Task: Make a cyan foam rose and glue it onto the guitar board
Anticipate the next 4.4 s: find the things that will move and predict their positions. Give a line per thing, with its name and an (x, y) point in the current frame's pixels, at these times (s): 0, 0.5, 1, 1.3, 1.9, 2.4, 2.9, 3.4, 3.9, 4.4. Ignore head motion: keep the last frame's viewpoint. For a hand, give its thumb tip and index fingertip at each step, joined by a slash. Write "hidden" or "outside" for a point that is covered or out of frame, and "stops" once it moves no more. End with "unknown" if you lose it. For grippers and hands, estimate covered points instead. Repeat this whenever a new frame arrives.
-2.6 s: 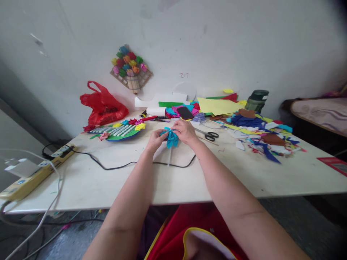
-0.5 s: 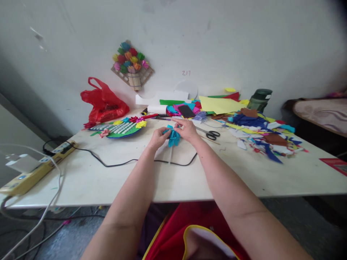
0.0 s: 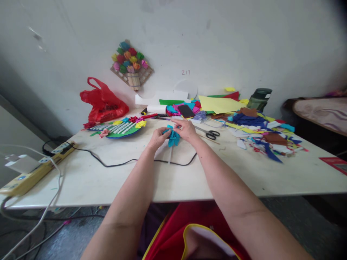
cyan foam rose: (173, 136) (171, 134) (167, 129) (166, 128) (167, 128) (168, 128) (167, 130) (169, 132) stops
left hand: (174, 131)/(173, 132) (170, 129)/(169, 130) (162, 126)/(163, 125) (159, 125)/(160, 125) (161, 125)/(161, 124) (161, 125)/(162, 123) (158, 124)/(158, 122) (163, 127)/(162, 125) (164, 127)/(162, 129) (165, 127)/(164, 130)
right hand: (175, 129)/(170, 121) (177, 129)/(170, 122) (186, 121)/(185, 115) (182, 120)/(181, 126) (171, 129)/(171, 131) (174, 129)/(173, 129) (175, 130)/(174, 130) (177, 131)/(177, 131) (176, 131)/(175, 131) (179, 123)/(178, 126)

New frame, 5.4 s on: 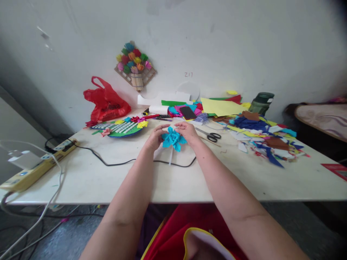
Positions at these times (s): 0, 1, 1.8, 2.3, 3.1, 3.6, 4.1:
left hand: (167, 133)/(170, 126) (170, 134)/(170, 128) (167, 131)/(164, 120) (170, 133)/(170, 120) (169, 132)/(170, 124) (168, 131)/(169, 131) (170, 132)/(169, 133)

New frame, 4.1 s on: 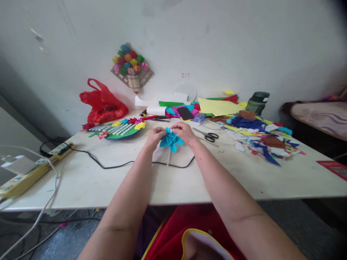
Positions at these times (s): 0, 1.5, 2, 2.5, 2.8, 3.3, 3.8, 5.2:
cyan foam rose: (171, 139) (174, 142) (172, 140) (172, 139) (172, 140) (172, 140) (171, 140) (172, 146)
right hand: (173, 131)/(170, 130) (174, 134)/(174, 136) (193, 128)/(191, 129) (196, 136)/(197, 133) stops

